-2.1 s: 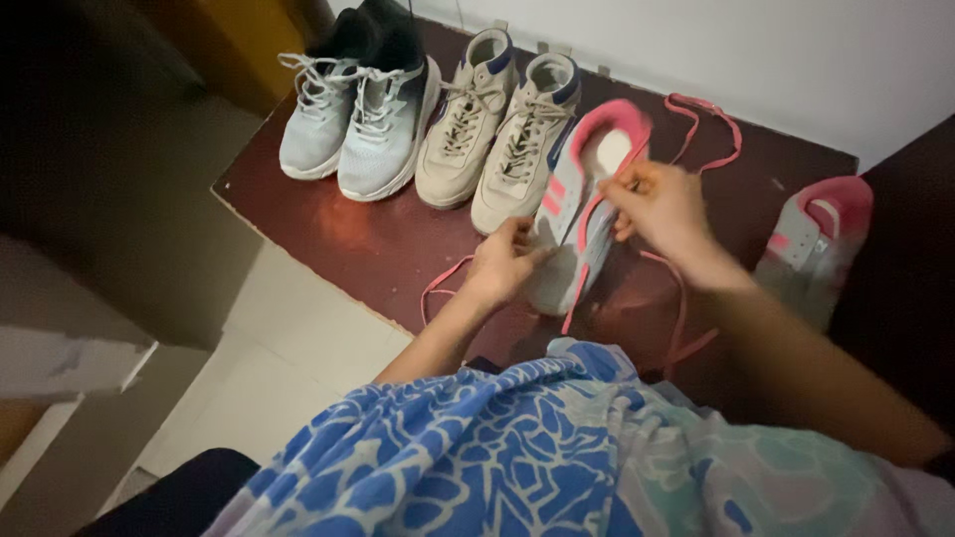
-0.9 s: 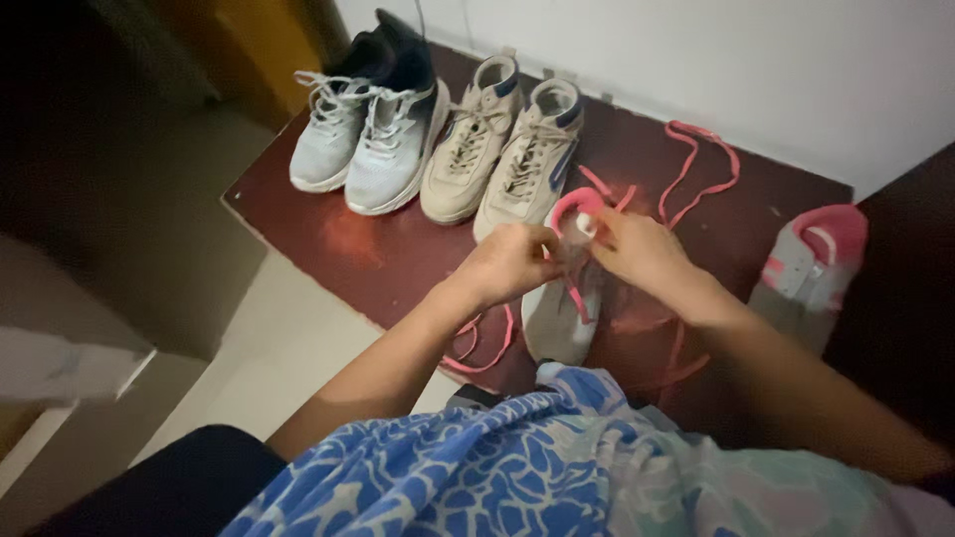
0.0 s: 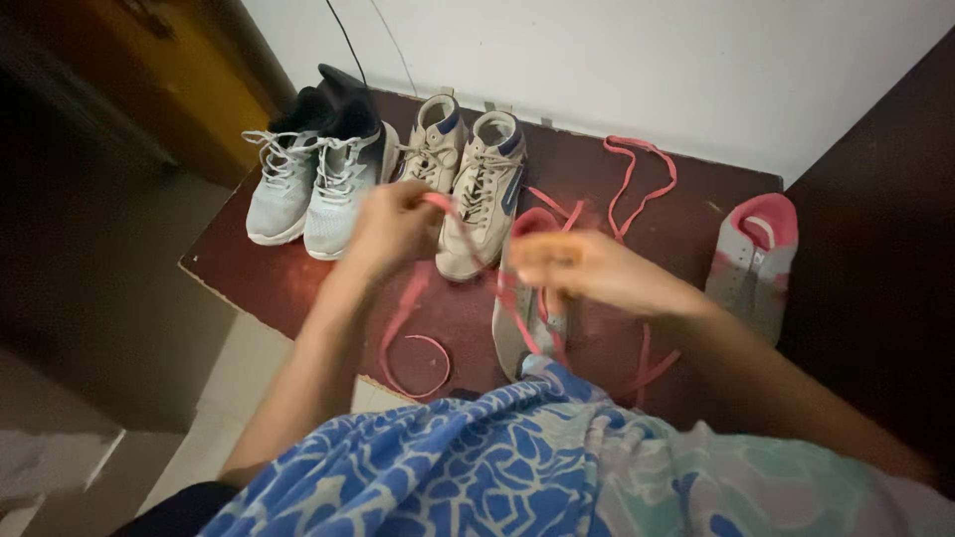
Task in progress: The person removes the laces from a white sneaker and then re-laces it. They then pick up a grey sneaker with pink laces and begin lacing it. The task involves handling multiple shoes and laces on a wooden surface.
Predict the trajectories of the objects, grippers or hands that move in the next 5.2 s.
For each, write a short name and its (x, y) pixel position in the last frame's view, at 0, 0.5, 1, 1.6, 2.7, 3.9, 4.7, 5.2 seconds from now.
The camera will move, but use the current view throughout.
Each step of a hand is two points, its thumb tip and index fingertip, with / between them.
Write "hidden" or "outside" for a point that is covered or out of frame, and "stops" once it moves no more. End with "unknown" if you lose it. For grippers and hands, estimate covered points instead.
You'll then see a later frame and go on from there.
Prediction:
pink shoelace: (477, 254) (483, 268) (476, 254) (463, 235) (522, 299) (509, 314) (513, 315) (515, 321)
left hand: (434, 210)/(441, 207) (468, 205)/(473, 194) (492, 196)/(508, 170) (331, 191)/(338, 168) (507, 306)/(503, 303) (510, 330)/(511, 316) (514, 331)/(516, 323) (518, 337)/(517, 335)
right hand: (530, 283)/(514, 276) (511, 306)/(510, 316) (522, 225)/(526, 168) (581, 280)/(568, 282) (556, 310)/(554, 313) (538, 328)/(530, 326) (535, 334)/(528, 328) (538, 330)/(522, 332)

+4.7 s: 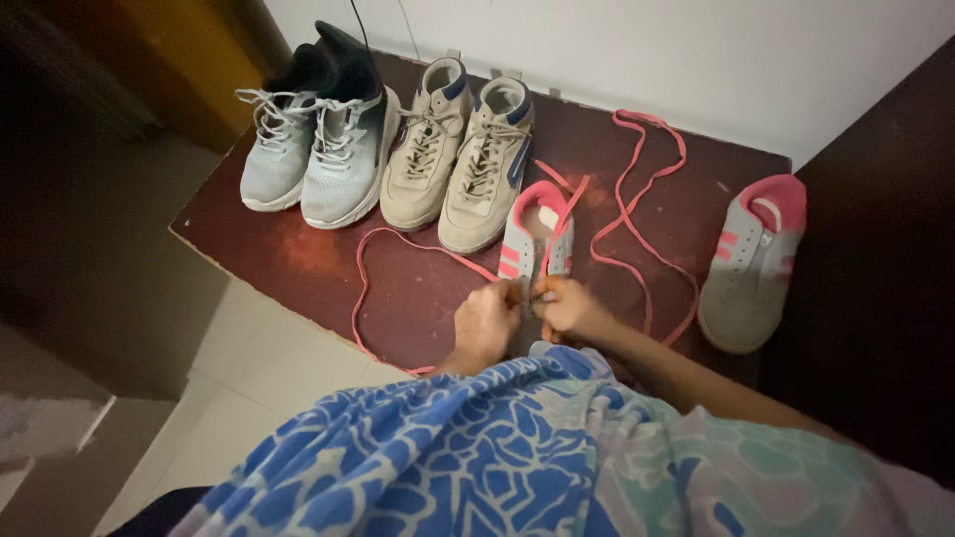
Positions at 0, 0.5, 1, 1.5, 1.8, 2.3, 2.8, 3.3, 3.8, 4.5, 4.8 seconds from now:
grey sneaker with pink trim: (534, 272) (533, 271) (536, 268) (535, 266) (537, 267) (545, 261) (547, 257) (546, 259) (561, 256) stops
pink shoelace: (515, 288) (517, 294) (520, 287) (525, 282) (527, 283) (535, 283) (554, 273) (556, 268) (573, 265) (569, 261) (565, 258)
left hand: (517, 304)/(519, 295) (520, 310)/(519, 307) (519, 310)/(527, 265) (515, 309)/(537, 271) (513, 315)/(534, 276) (518, 305)/(526, 265) (527, 310)/(540, 261) (528, 301)/(531, 263) (549, 257)/(536, 220) (552, 269)/(546, 214) (558, 277)/(550, 218)
right hand: (536, 307)/(530, 301) (539, 303)/(523, 305) (533, 306)/(531, 308) (537, 301)/(539, 298) (542, 303)/(540, 297) (554, 299)/(548, 288) (564, 282)/(555, 278) (563, 274)/(557, 282) (573, 273)/(572, 283) (563, 289)/(565, 287) (563, 282)/(573, 278)

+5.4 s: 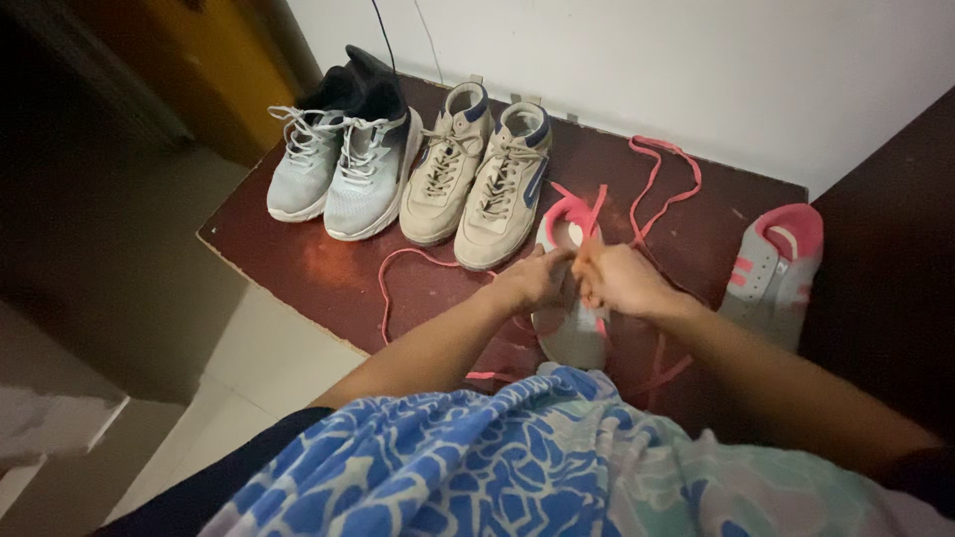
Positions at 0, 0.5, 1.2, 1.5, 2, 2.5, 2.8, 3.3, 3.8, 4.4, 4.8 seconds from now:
pink shoelace: (586, 276) (592, 261) (595, 275) (589, 302) (589, 289) (595, 260) (603, 243) (602, 262) (597, 255) (606, 229) (619, 214)
left hand: (575, 296)/(574, 250) (574, 288)/(581, 253) (571, 298)/(582, 246) (554, 293)/(584, 248) (579, 292)/(580, 248) (567, 305)/(585, 250) (578, 301)/(586, 250) stops
right hand: (583, 264)/(582, 271) (633, 161)/(626, 169) (584, 303)/(582, 295) (585, 314)/(585, 305) (591, 271)/(590, 262) (618, 186)/(617, 189) (642, 169)/(638, 169) (617, 265)/(613, 250) (603, 239)/(628, 242) (635, 162)/(631, 168) (682, 75)/(678, 82)

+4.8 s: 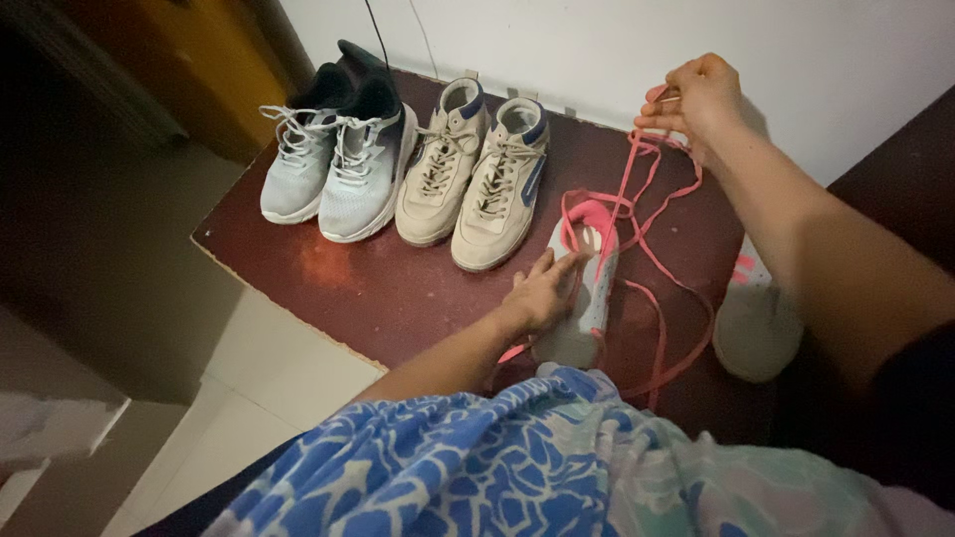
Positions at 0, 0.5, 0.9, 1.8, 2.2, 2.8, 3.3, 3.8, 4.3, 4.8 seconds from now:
pink shoelace: (613, 216) (579, 252) (580, 248) (600, 200) (599, 221) (595, 226) (593, 228) (585, 230) (596, 226) (579, 243)
right hand: (674, 76)/(670, 83) (589, 241)/(595, 242) (574, 240)/(581, 248) (645, 79)/(644, 83) (652, 196)/(645, 202) (619, 201)/(621, 210) (592, 208)/(611, 223) (593, 212)/(595, 218) (645, 134)/(632, 146) (589, 239)/(592, 244)

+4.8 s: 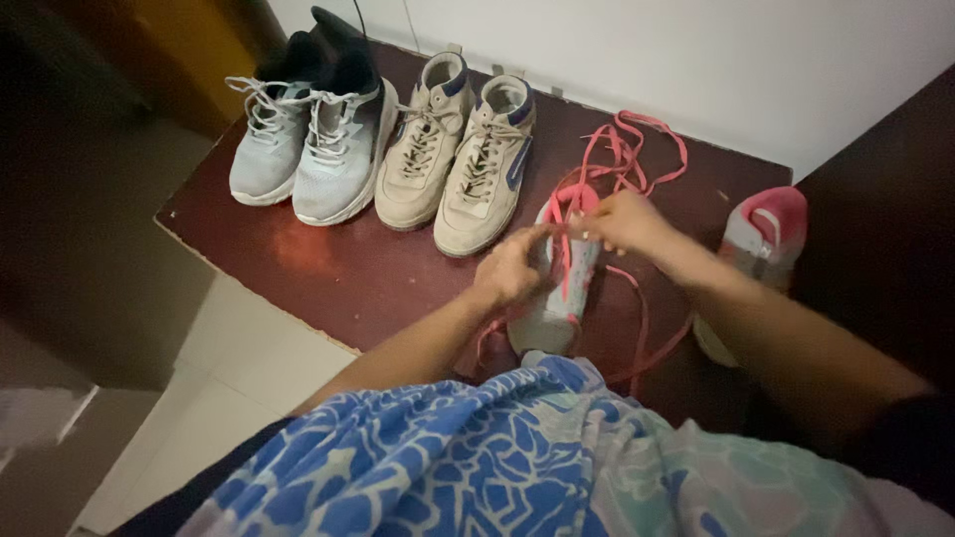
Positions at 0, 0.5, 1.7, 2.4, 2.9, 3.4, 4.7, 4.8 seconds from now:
pink shoelace: (567, 224) (560, 222) (575, 201) (565, 207) (558, 204) (568, 193) stops
left hand: (557, 279)/(562, 230) (547, 268)/(553, 215) (542, 272)/(562, 224) (547, 281)/(552, 217) stops
right hand: (578, 219)/(581, 224) (558, 219)/(561, 212) (580, 173)/(584, 178) (565, 225)/(578, 226) (560, 207)/(566, 201) (565, 162)/(576, 162) (571, 173)/(579, 179) (577, 195)/(582, 198)

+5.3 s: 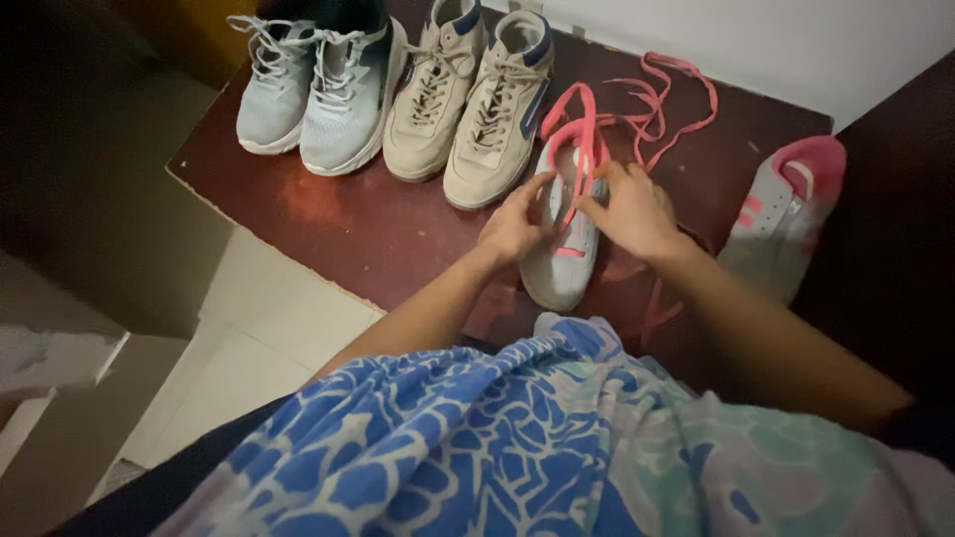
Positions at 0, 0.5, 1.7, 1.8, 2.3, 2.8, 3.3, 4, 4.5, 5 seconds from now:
pink shoelace: (585, 157) (585, 157) (602, 145) (604, 140) (649, 178) (688, 180) (655, 206) (569, 233) (585, 193) (580, 225)
left hand: (561, 233)/(547, 175) (570, 233)/(568, 161) (574, 156)/(573, 165) (575, 146)/(578, 157) (585, 40)/(590, 62) outside (652, 57)/(632, 127) (574, 138)/(573, 166) (521, 203)/(535, 217) (579, 213)/(579, 206)
right hand: (578, 204)/(600, 174) (583, 201)/(597, 187) (598, 204)/(601, 203) (601, 200)/(603, 199) (719, 88)/(690, 101) (894, 4)/(812, 20) (708, 93)/(664, 106) (579, 238)/(559, 236) (656, 172)/(622, 173) (597, 215)/(579, 212)

